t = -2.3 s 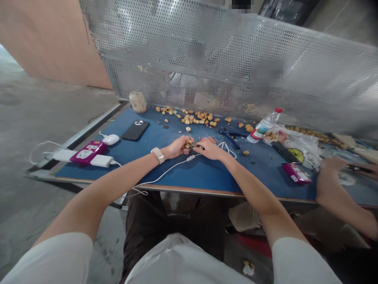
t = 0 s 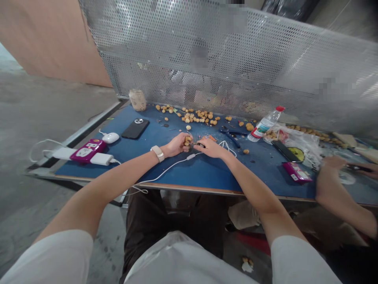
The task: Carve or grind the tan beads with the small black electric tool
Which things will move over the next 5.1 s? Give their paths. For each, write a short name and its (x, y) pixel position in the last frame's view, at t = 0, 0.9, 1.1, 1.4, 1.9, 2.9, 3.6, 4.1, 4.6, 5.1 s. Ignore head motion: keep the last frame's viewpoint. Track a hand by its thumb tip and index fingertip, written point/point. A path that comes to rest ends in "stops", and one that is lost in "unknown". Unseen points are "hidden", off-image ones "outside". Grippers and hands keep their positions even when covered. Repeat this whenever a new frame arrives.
tan bead: (187, 140) (188, 141) (188, 141) (188, 141) (187, 141) hidden (198, 150) (201, 158) (190, 137) (189, 138)
small black electric rotary tool with white cord: (200, 144) (201, 145) (201, 145) (201, 144) (200, 144) (204, 145) (216, 130) (238, 124) (207, 136) (202, 140)
left hand: (190, 138)/(190, 139) (190, 138)/(191, 139) (189, 138)/(190, 139) (191, 138)/(190, 139) (190, 139)/(190, 140) (191, 133)/(189, 139) (199, 156)/(203, 154) (202, 163)/(207, 161) (194, 142)/(196, 137) (194, 147)/(195, 138)
right hand: (191, 147)/(200, 150) (192, 145)/(200, 150) (191, 146)/(201, 150) (192, 145)/(201, 150) (191, 145)/(201, 150) (194, 147)/(202, 150) (208, 128)/(212, 132) (227, 116)/(234, 129) (201, 134)/(203, 141) (195, 141)/(197, 143)

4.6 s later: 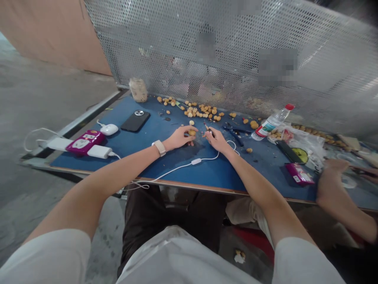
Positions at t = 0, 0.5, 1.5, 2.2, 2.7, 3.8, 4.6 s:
tan bead: (192, 133) (191, 134) (191, 133) (191, 133) (191, 133) (193, 147) hidden
small black electric rotary tool with white cord: (210, 132) (205, 136) (204, 138) (204, 139) (204, 138) (211, 141) (208, 143)
left hand: (196, 138)/(199, 132) (196, 142)/(197, 134) (192, 143)/(196, 135) (190, 144)/(196, 135) (189, 144)/(195, 135) (199, 154)/(191, 151) (200, 160)/(194, 159)
right hand: (204, 130)/(205, 137) (197, 137)/(199, 139) (195, 139)/(196, 140) (196, 139)/(196, 140) (195, 140)/(197, 140) (203, 151)/(209, 148) (206, 151)/(208, 149)

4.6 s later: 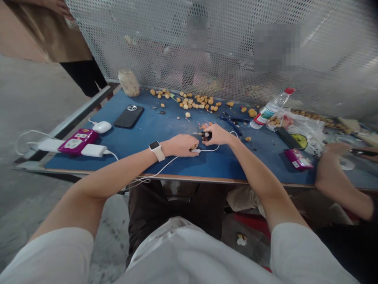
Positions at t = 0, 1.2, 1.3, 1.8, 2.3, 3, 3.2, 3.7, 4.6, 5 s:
tan bead: hidden (194, 134) (193, 134) (190, 135) (189, 134) (179, 120) (179, 121) stops
left hand: (198, 153)/(191, 152) (195, 137)/(195, 135) (196, 136)/(195, 136) (195, 135)/(194, 136) (193, 135)/(194, 135) (192, 122)/(191, 121) (192, 122)/(190, 121) (192, 124)/(190, 123) (193, 127)/(189, 126) (195, 128)/(187, 129)
right hand: (203, 143)/(206, 141) (195, 135)/(199, 135) (192, 136)/(199, 135) stops

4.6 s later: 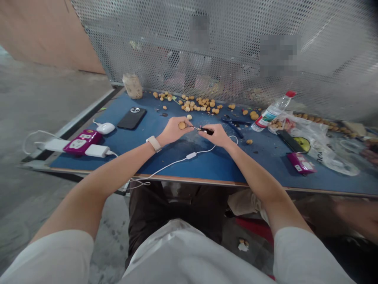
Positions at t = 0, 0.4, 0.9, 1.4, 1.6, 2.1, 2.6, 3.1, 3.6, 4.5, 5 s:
tan bead: (182, 125) (182, 125) (183, 125) (194, 145) (192, 141) (187, 135) (186, 132) (186, 124) (188, 126) stops
left hand: (195, 129)/(190, 128) (196, 130)/(189, 131) (197, 130)/(190, 132) (200, 153)/(192, 149) (196, 149)/(194, 149) (190, 140)/(185, 139) (191, 139)/(188, 134) (190, 131)/(190, 125) (192, 133)/(192, 128) stops
right hand: (196, 132)/(202, 136) (196, 133)/(198, 132) (196, 134)/(199, 132) (201, 126)/(207, 132) (200, 127)/(206, 132) (200, 125)/(204, 131) (200, 127)/(205, 132) (196, 129)/(203, 134) stops

